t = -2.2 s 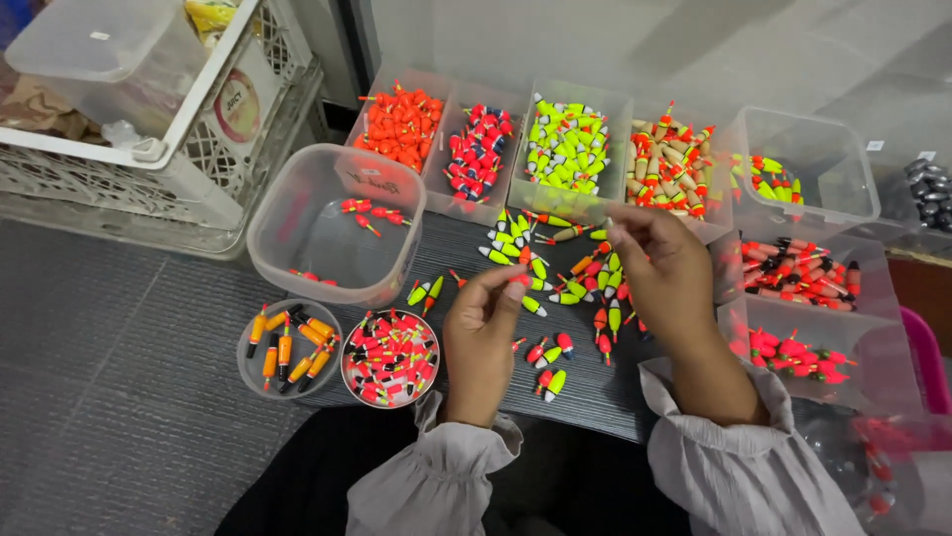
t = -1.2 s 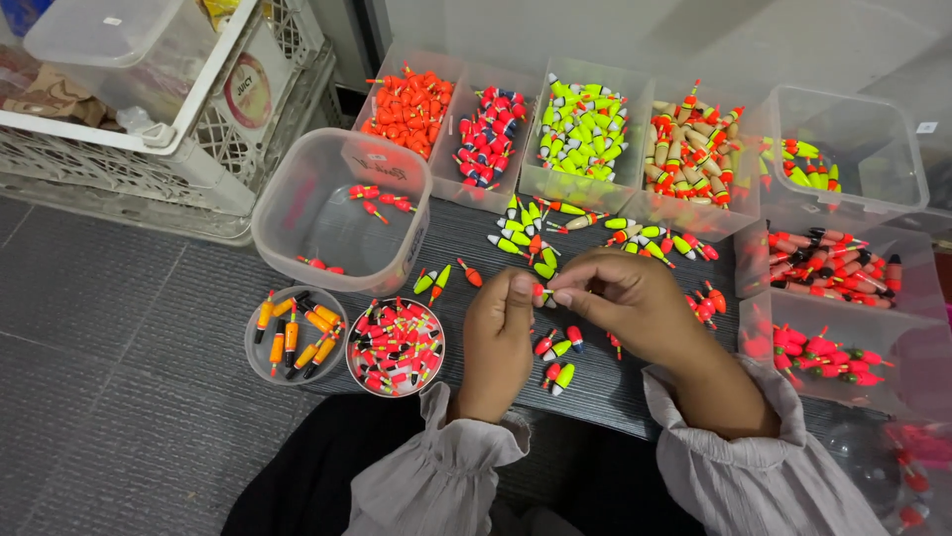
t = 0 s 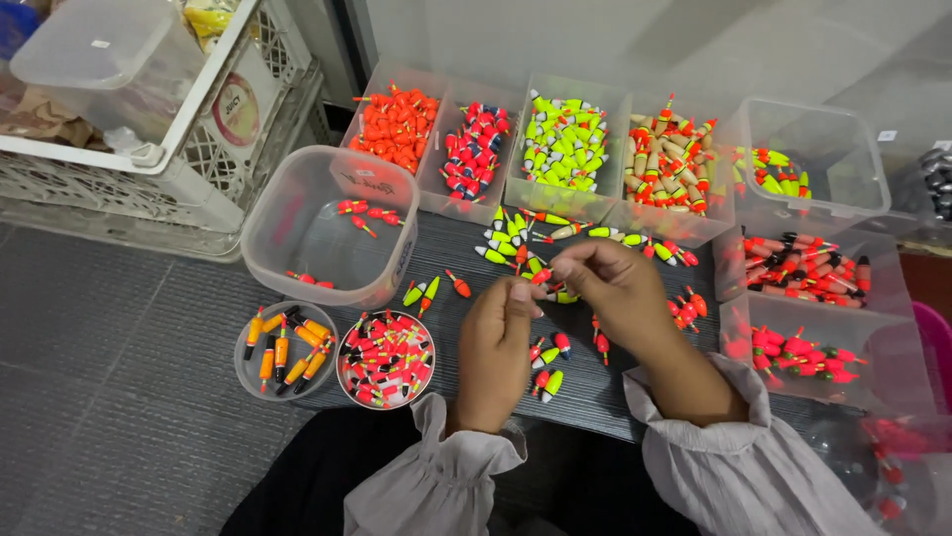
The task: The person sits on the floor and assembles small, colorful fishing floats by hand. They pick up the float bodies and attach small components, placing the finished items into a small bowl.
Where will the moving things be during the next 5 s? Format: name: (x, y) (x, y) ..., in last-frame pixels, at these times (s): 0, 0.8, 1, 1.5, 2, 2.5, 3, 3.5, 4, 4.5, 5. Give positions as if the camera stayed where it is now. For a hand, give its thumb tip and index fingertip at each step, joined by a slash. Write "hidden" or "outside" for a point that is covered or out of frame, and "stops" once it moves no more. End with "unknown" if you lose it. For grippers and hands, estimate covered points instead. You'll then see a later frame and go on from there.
small red-pink float: (541, 277) (533, 281) (538, 278) (543, 282) (530, 268) (305, 265) stops
orange-red float with dark tip: (461, 286) (461, 286) (461, 286) (461, 286) (461, 286) (461, 286) (456, 275) (553, 276) (537, 296) (521, 298) (532, 286)
left hand: (516, 283)/(540, 299) (528, 289)/(531, 284) (529, 289)/(529, 279) (528, 286)/(534, 283) (524, 289)/(521, 271) (541, 303)/(541, 317) (529, 306)/(531, 317) (525, 291)/(519, 274) (517, 283)/(535, 324) (498, 283)/(522, 336) (522, 288)/(538, 277)
right hand: (557, 265)/(556, 258) (552, 271)/(542, 272) (556, 270)/(553, 258) (560, 273)/(558, 267) (550, 263)/(549, 253) (422, 219)/(403, 191) (458, 280)/(462, 265) (575, 265)/(575, 254) (538, 283)/(533, 278) (614, 231)/(611, 232) (581, 258)/(579, 267)

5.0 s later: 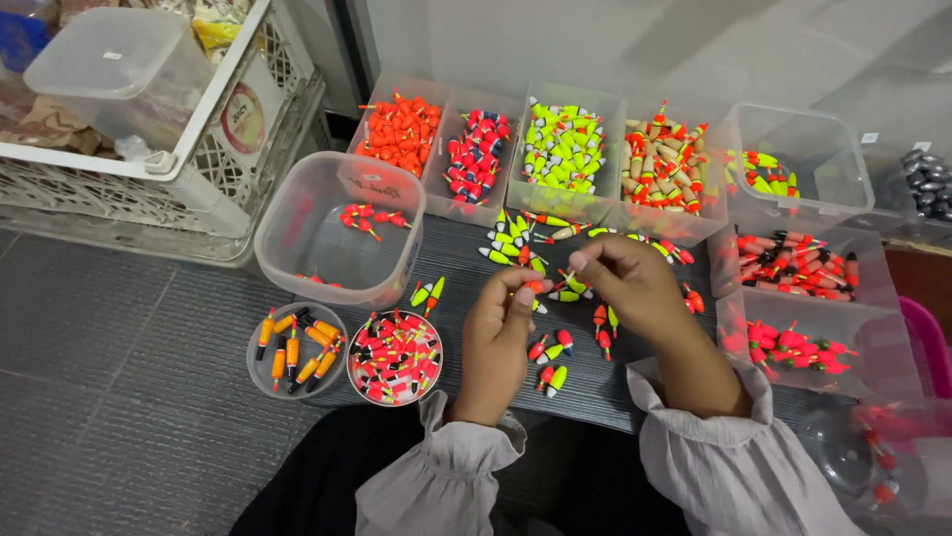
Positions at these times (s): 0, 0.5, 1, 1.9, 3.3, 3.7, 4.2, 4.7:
orange-red float with dark tip: (534, 286) (523, 289) (520, 291) (524, 295) (522, 281) (516, 283) (510, 278) (519, 282)
left hand: (525, 287)/(540, 276) (506, 285)/(531, 289) (503, 283)/(532, 290) (499, 283)/(531, 303) (504, 280)/(523, 290) (511, 280)/(518, 278) (507, 281)/(511, 268) (512, 281)/(517, 276)
right hand: (580, 259)/(578, 267) (576, 267)/(574, 265) (544, 266)/(546, 257) (542, 280)/(537, 268) (536, 276)/(535, 269) stops

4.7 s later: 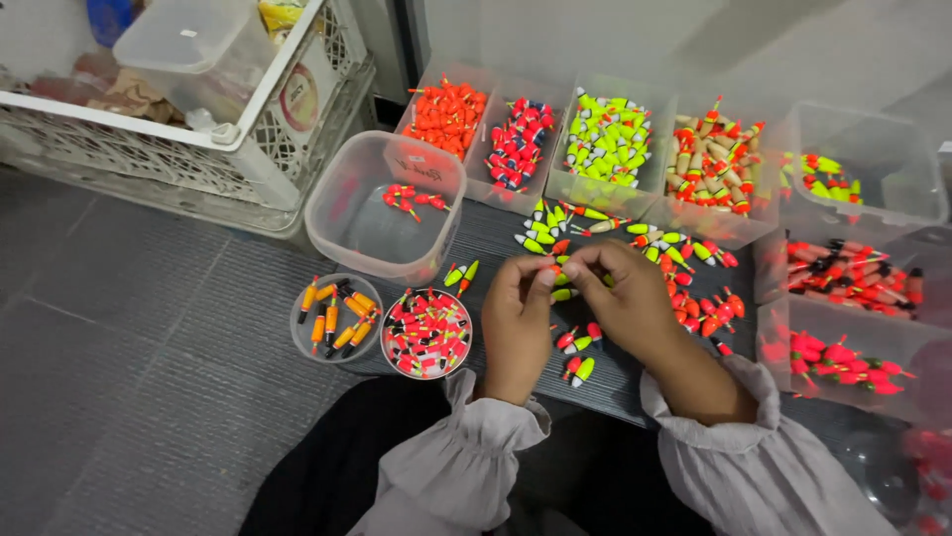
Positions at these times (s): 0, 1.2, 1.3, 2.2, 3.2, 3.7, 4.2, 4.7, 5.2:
slim yellow float with red tip: (469, 275) (469, 275) (469, 275) (496, 253) (571, 282) (577, 275) (568, 280) (577, 268) (575, 265)
left hand: (547, 267)/(552, 263) (572, 287)/(571, 295) (570, 286)/(568, 292) (574, 296)/(574, 306) (584, 281)/(587, 278) (574, 275)/(590, 277) (577, 280)/(584, 275) (563, 272)/(581, 286) (564, 280)/(571, 277)
right hand: (568, 266)/(569, 265) (522, 108)/(522, 113) (516, 112)/(505, 95) (506, 263)/(504, 247) (583, 266)/(575, 259) (586, 261)/(584, 260) (584, 261)/(585, 266) (590, 250)/(592, 255) (594, 250)/(592, 256)

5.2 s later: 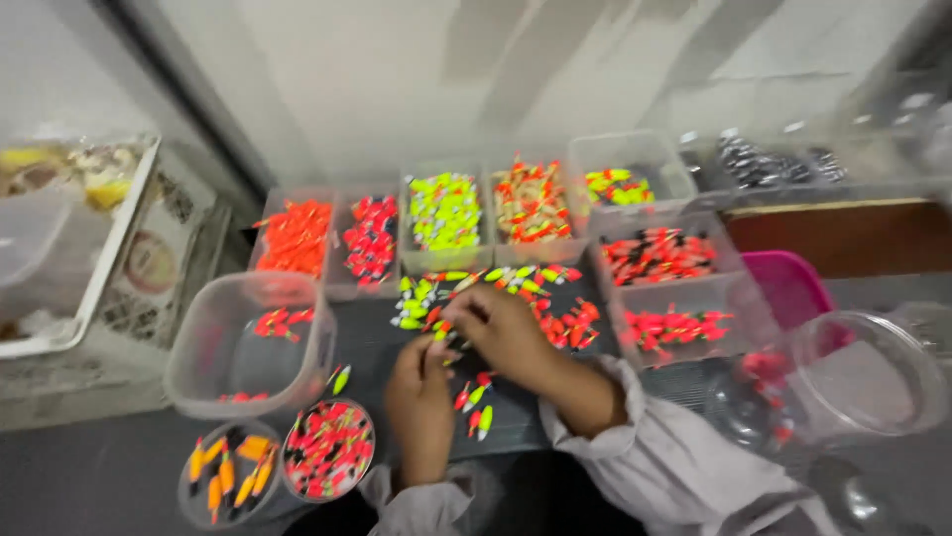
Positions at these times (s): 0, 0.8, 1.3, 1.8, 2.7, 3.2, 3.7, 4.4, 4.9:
left hand: (436, 348)/(445, 342) (435, 348)/(441, 331) (445, 350)/(451, 335) (430, 346)/(451, 366) (432, 344)/(447, 345) (448, 345)/(447, 334) (438, 344)/(448, 341) (406, 353)/(424, 366) (390, 354)/(420, 377)
right hand: (448, 314)/(449, 319) (617, 165)/(628, 152) (536, 303)/(542, 312) (454, 341)/(454, 338) (461, 326)/(459, 339) (454, 325)/(462, 342) (461, 324)/(468, 342) (377, 236)/(400, 267) (470, 316)/(453, 306)

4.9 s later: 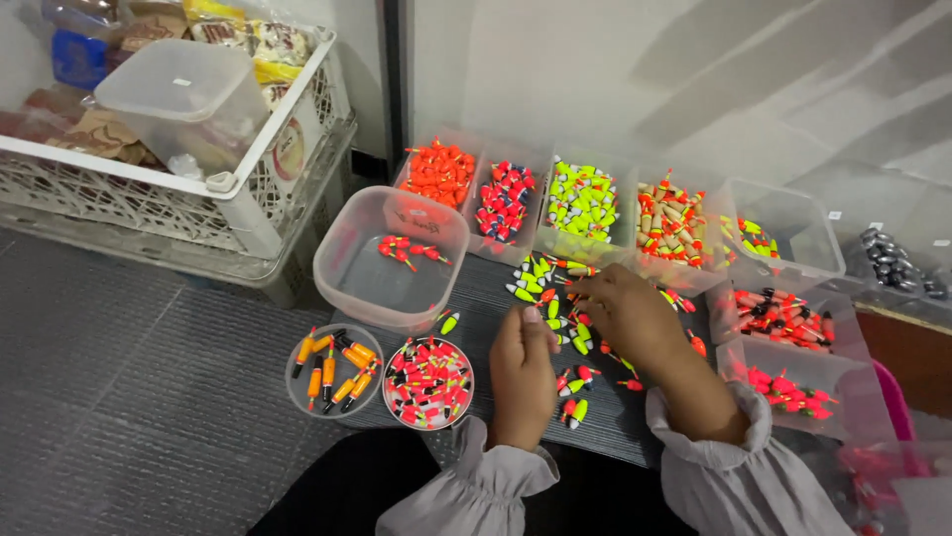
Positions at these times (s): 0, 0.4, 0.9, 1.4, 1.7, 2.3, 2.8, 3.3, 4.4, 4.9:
long orange float with black end: (565, 298) (555, 307) (542, 318) (561, 315) (567, 317) (567, 314) (561, 314) (561, 316) hidden hidden
left hand: (528, 311)/(546, 344) (555, 318)/(553, 314) (545, 317)/(545, 316) (562, 318)/(573, 318) (571, 319)/(575, 314) (562, 316)/(574, 322) (573, 321)/(576, 308) (566, 318)/(573, 314) (462, 417)/(433, 367) unknown
right hand: (585, 305)/(570, 289) (573, 309)/(572, 302) (568, 313)/(570, 310) (577, 304)/(575, 315) (583, 302)/(581, 325) (584, 296)/(581, 313) (585, 297)/(584, 317) (585, 302)/(584, 322) (565, 327)/(562, 309) (612, 295)/(606, 286)

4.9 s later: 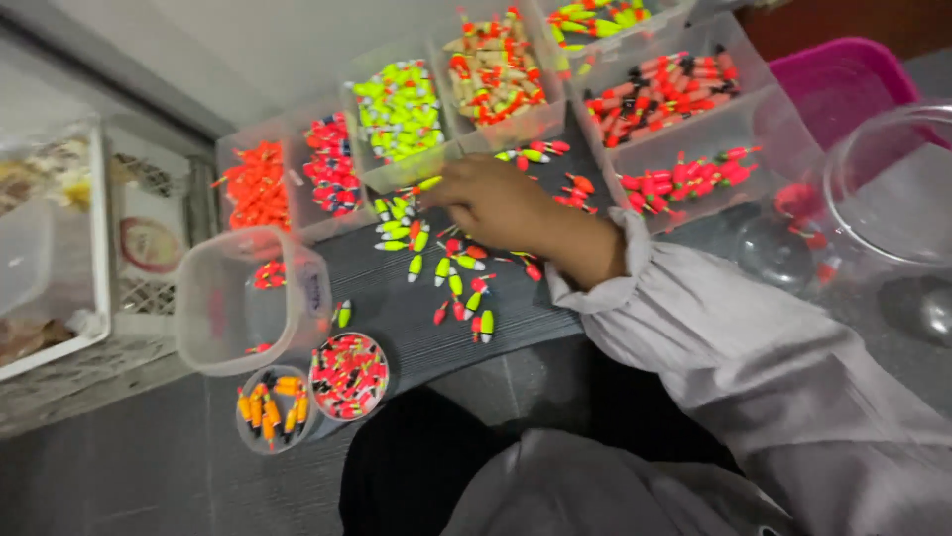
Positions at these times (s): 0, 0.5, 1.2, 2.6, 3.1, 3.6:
right hand: (442, 216)/(432, 211) (484, 278)/(486, 268) (424, 266)/(428, 268) (435, 260)/(419, 231) (440, 262)/(432, 234) (426, 255)/(419, 240)

